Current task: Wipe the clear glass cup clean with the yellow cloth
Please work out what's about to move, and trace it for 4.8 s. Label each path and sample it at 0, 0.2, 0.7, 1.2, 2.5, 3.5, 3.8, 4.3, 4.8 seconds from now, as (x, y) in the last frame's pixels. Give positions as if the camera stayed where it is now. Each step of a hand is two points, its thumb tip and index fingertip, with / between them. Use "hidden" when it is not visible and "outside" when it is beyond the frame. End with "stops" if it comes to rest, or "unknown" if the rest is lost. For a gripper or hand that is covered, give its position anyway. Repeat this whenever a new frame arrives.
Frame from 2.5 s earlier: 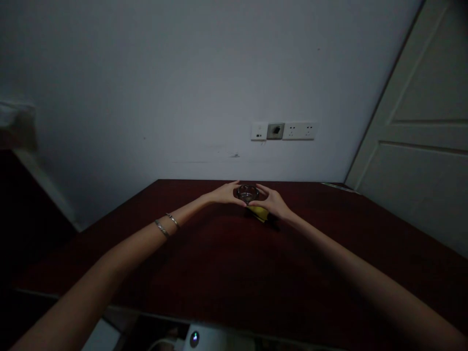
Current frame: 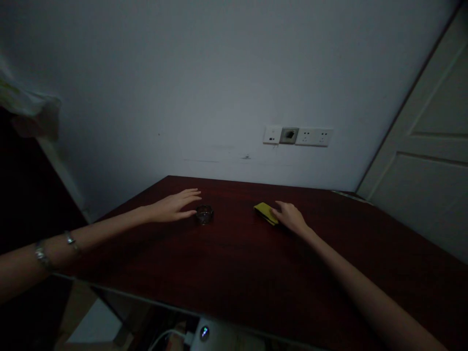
clear glass cup: (205, 214) (205, 214) (205, 214) (205, 214) (205, 214) (202, 209) (223, 205) (281, 209) (285, 212)
yellow cloth with black backing: (268, 213) (268, 213) (251, 206) (205, 232) (204, 220) (206, 219) (224, 215) (266, 220) (267, 223)
left hand: (195, 214)/(202, 201) (201, 229)/(214, 219) (194, 226)/(204, 203) (185, 251)/(194, 245) (189, 214)/(194, 209) (200, 204)/(198, 204) (217, 195)/(221, 200) (262, 196)/(266, 203) unknown
right hand: (272, 208)/(273, 202) (273, 215)/(272, 210) (257, 204)/(249, 195) (225, 214)/(215, 205) (218, 207)/(214, 203) (208, 200)/(211, 198) (227, 197)/(229, 195) (283, 199)/(272, 201) (284, 201)/(272, 205)

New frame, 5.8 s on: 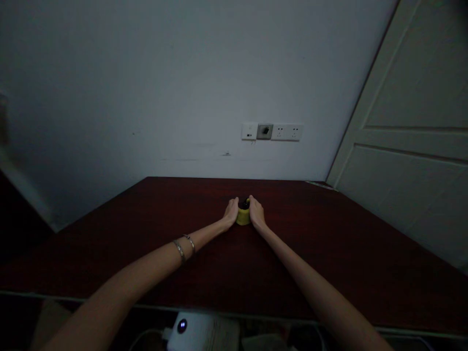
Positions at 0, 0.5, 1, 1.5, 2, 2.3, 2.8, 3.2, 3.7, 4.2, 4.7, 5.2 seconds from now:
clear glass cup: (244, 206) (242, 207) (245, 216) (245, 216) (245, 216) (245, 216) (245, 216) (243, 215) (246, 216) (247, 216) (253, 192) (254, 160)
yellow cloth with black backing: (244, 217) (243, 218) (242, 217) (243, 214) (253, 204) (260, 194) (263, 190) (278, 188) (277, 191) (277, 188) (276, 185) (279, 163)
right hand: (246, 197)/(246, 198) (248, 197)/(249, 194) (253, 208)/(250, 202) (247, 210)/(247, 210) (252, 192)/(253, 193) (265, 182)/(265, 184) (264, 190)/(264, 181) (280, 182)/(279, 182) (281, 185)/(280, 184) unknown

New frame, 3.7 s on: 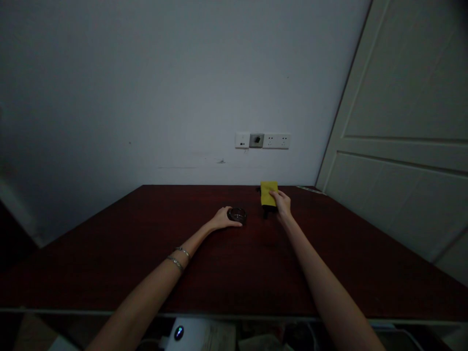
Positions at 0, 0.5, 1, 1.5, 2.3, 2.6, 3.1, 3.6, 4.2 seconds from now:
clear glass cup: (237, 215) (238, 215) (242, 193) (241, 165) (230, 175) (233, 180) (230, 171) (229, 171) (224, 171)
yellow cloth with black backing: (268, 195) (267, 192) (266, 189) (267, 169) (239, 185) (244, 185) (236, 187) (235, 190) (239, 185)
left hand: (241, 225)/(235, 210) (242, 225)/(238, 214) (246, 207)/(240, 192) (246, 188)/(243, 177) (231, 179)/(238, 184) (233, 181)/(242, 188) (230, 176)/(237, 180) stops

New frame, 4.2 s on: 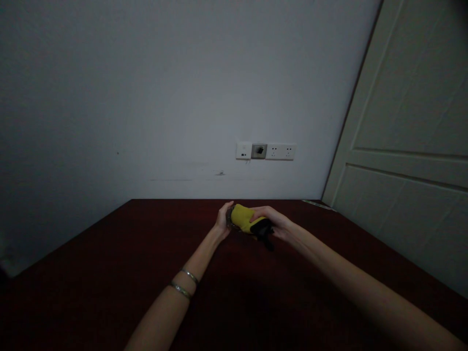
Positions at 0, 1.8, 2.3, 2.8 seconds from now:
yellow cloth with black backing: (247, 219) (231, 222) (238, 223) (253, 203)
right hand: (251, 220)/(241, 216) (238, 228)/(232, 226) (243, 223)/(234, 225) (255, 203)/(245, 193)

